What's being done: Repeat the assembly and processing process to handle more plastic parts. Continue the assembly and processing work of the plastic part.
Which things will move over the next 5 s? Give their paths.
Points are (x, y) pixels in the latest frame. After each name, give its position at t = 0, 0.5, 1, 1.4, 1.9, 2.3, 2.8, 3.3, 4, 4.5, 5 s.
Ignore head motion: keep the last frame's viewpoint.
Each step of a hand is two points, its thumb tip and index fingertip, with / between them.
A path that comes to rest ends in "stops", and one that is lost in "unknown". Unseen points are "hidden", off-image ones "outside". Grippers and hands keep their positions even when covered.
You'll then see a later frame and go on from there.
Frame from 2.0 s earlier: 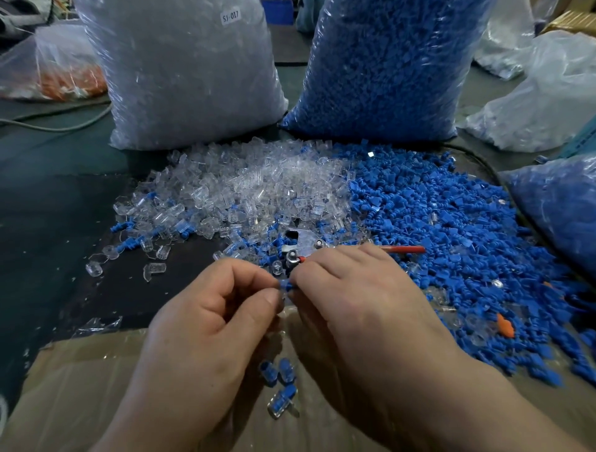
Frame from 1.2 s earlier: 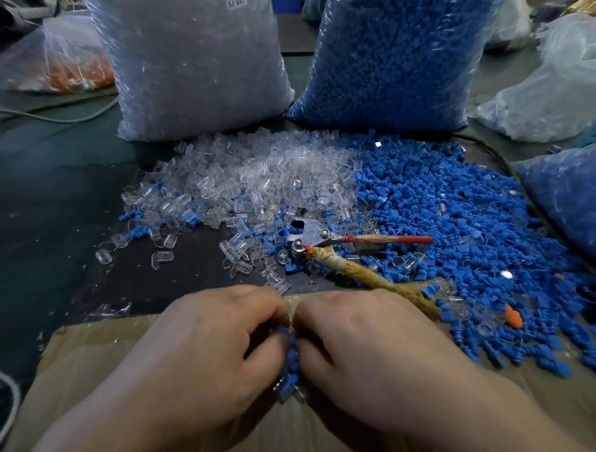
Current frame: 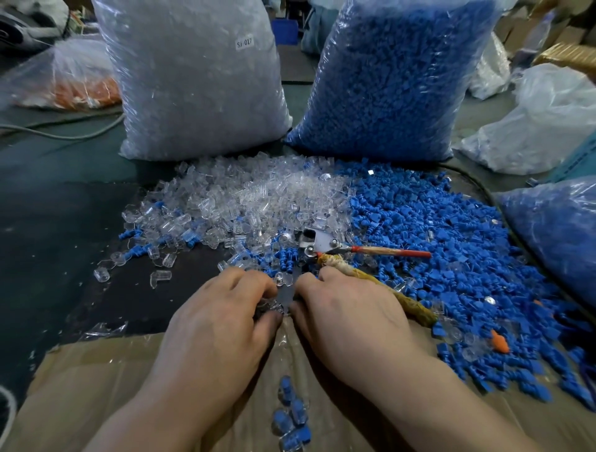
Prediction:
pliers with red and yellow-taped handles: (352, 264) (352, 264) (352, 264) (352, 264) (352, 264) (352, 264) (352, 264) (337, 260) (310, 289) (313, 297) (318, 295)
blue plastic plug: hidden hidden hidden hidden (298, 282) (282, 286) (277, 299) (273, 293) (253, 278) (259, 282) (248, 276)
clear plastic cap: hidden (268, 287) (257, 282) (256, 289) (269, 285) (273, 291) hidden hidden hidden hidden hidden
left hand: (281, 315)/(277, 296) (268, 295)/(270, 292) (244, 281)/(263, 272) (244, 300)/(260, 287) (271, 296)/(264, 286) (271, 294)/(272, 284) (284, 312)/(280, 299) (266, 304)/(272, 292) (249, 294)/(257, 270) (255, 298)/(263, 276) (246, 282)/(245, 271)
right hand: (292, 297)/(296, 295) (289, 279)/(295, 285) (296, 302)/(277, 292) (295, 302)/(280, 295) (305, 278)/(302, 270) (289, 285)/(284, 280) (284, 299)/(273, 288) (326, 284)/(341, 237) (316, 313)/(312, 264) (301, 321)/(311, 288) (301, 315)/(311, 291)

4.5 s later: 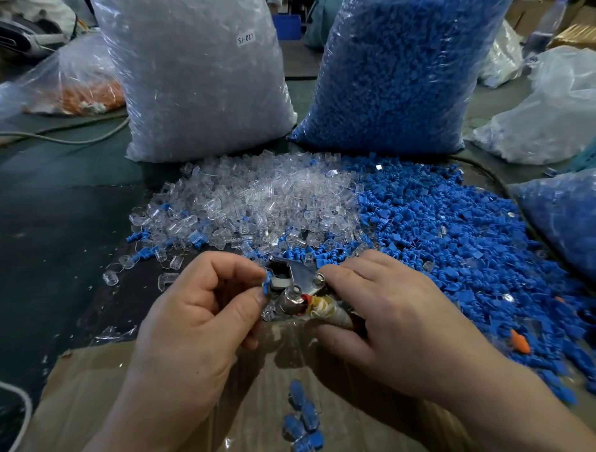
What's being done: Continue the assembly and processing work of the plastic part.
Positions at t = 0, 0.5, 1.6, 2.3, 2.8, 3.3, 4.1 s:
pliers with red and yellow-taped handles: (322, 298) (326, 296) (354, 259) stops
blue plastic plug: (266, 283) (255, 277) (300, 315) (285, 387) (279, 398) (265, 421) (265, 421)
left hand: (262, 301)/(270, 278) (253, 283)/(251, 272) (304, 331)/(297, 314) (285, 388)/(294, 376) (283, 378)/(298, 361) (277, 306)/(274, 280) (255, 288)/(256, 260)
right hand: (310, 323)/(319, 288) (310, 318)/(320, 292) (298, 317)/(302, 339) (287, 338)/(306, 337) (287, 387)/(299, 389) (282, 290)/(272, 261) (283, 287)/(288, 283)

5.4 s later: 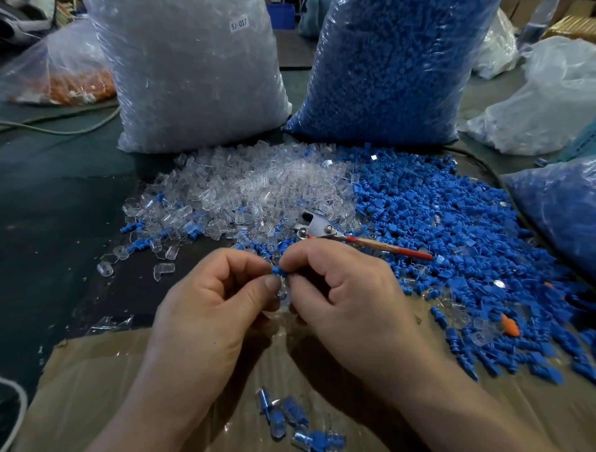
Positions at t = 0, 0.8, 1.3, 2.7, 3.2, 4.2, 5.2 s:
pliers with red and yellow-taped handles: (348, 242) (348, 242) (339, 250) (296, 266) (320, 247) (335, 229) (335, 229)
blue plastic plug: (278, 271) (271, 278) (266, 282) (236, 256) (269, 286) (286, 328) (300, 373)
left hand: (279, 291)/(277, 268) (286, 304)/(285, 290) (263, 291)/(268, 280) (235, 264)/(227, 249) (263, 287)/(268, 277) (288, 343)/(288, 313) (263, 286)/(260, 288)
right hand: (290, 276)/(280, 270) (283, 287)/(261, 275) (334, 278)/(356, 228) (316, 297)/(308, 263) (309, 267)/(324, 234) (297, 295)/(324, 311) (291, 268)/(292, 269)

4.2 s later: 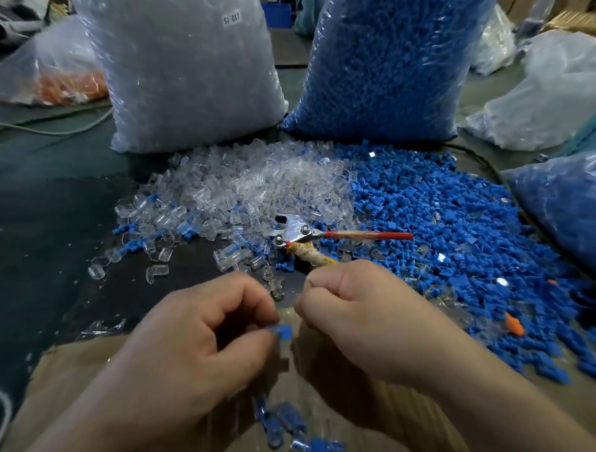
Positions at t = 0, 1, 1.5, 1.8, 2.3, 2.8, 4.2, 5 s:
pliers with red and yellow-taped handles: (328, 248) (328, 248) (328, 248) (328, 248) (328, 248) (317, 245) (298, 262) (325, 238)
blue plastic plug: (282, 332) (298, 378) stops
blue plastic plug: hidden hidden (276, 276) (273, 281) (264, 287) (259, 282) (212, 252) (278, 285)
left hand: (284, 347)/(284, 316) (260, 288)/(256, 290) (281, 298)/(272, 265) (277, 296)/(278, 270) (270, 301)/(266, 288) (259, 292)/(260, 276) (211, 264)/(206, 253) (266, 282)/(281, 280)
right hand: (294, 296)/(322, 313) (288, 269)/(289, 270) (279, 275)/(268, 255) (272, 282)/(272, 278) (292, 283)/(276, 234) (317, 270)/(332, 215) (314, 291)/(312, 259) (283, 284)/(294, 293)

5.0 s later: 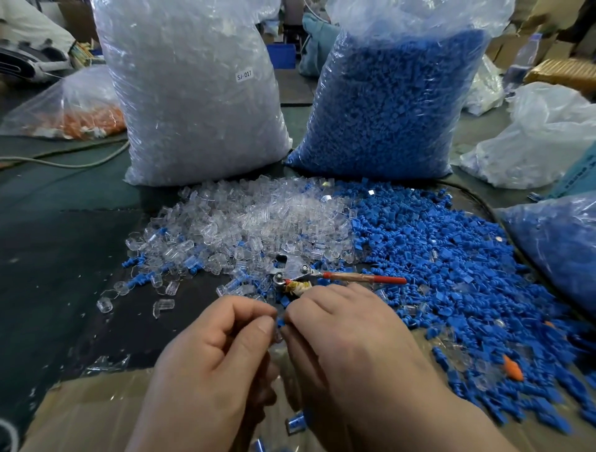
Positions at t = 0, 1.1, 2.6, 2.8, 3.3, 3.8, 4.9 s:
blue plastic plug: (279, 322) hidden (271, 413) stops
blue plastic plug: hidden hidden (282, 312) (284, 311) (274, 313) (268, 320) (263, 317)
clear plastic cap: hidden hidden (252, 309) (262, 312) (267, 313) hidden hidden
left hand: (268, 320)/(282, 320) (297, 424)/(292, 365) (255, 319)/(260, 292) (265, 339)/(265, 294) (274, 343)/(265, 306) (259, 324)/(262, 323) (259, 331)/(259, 324)
right hand: (284, 324)/(294, 332) (317, 323)/(332, 325) (293, 313)/(288, 311) (291, 309)/(285, 302) (282, 316)/(269, 310) (278, 319)/(269, 313) (312, 309)/(325, 241)

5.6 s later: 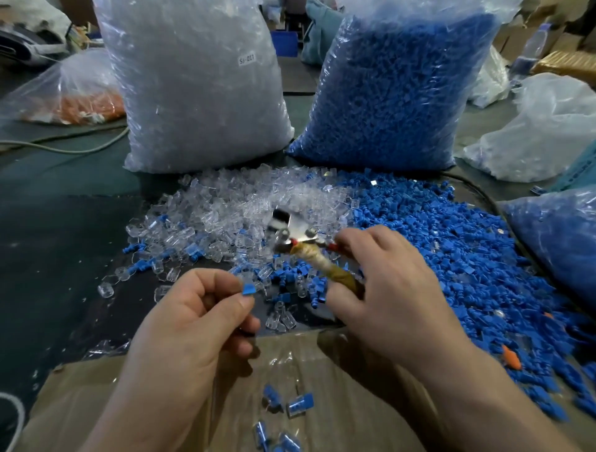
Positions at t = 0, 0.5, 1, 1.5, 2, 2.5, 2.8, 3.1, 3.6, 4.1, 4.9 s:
pliers with red and yellow-taped handles: (317, 253) (293, 297) (295, 302) (324, 279) (338, 276) stops
blue plastic plug: (249, 289) (235, 280) (235, 283) (250, 311) (279, 315) (278, 312) (291, 329) (269, 372) (268, 390) stops
left hand: (244, 297)/(246, 290) (229, 299)/(233, 280) (228, 298)/(234, 286) (240, 317)/(249, 304) (272, 321)/(277, 302) (272, 301)/(266, 332) (296, 337)/(293, 316) (274, 365)/(278, 350) (278, 327)/(276, 282) (271, 321)/(270, 314) (271, 319)/(260, 332)
right hand: (327, 283)/(327, 244) (315, 329)/(304, 279) (309, 330)/(300, 297) (327, 302)/(332, 260) (279, 315)/(291, 317) (281, 314)/(295, 333) (297, 338)/(304, 368) (298, 321)/(324, 330) (266, 318)/(282, 293) (276, 307)/(282, 308) (343, 239)/(390, 212)

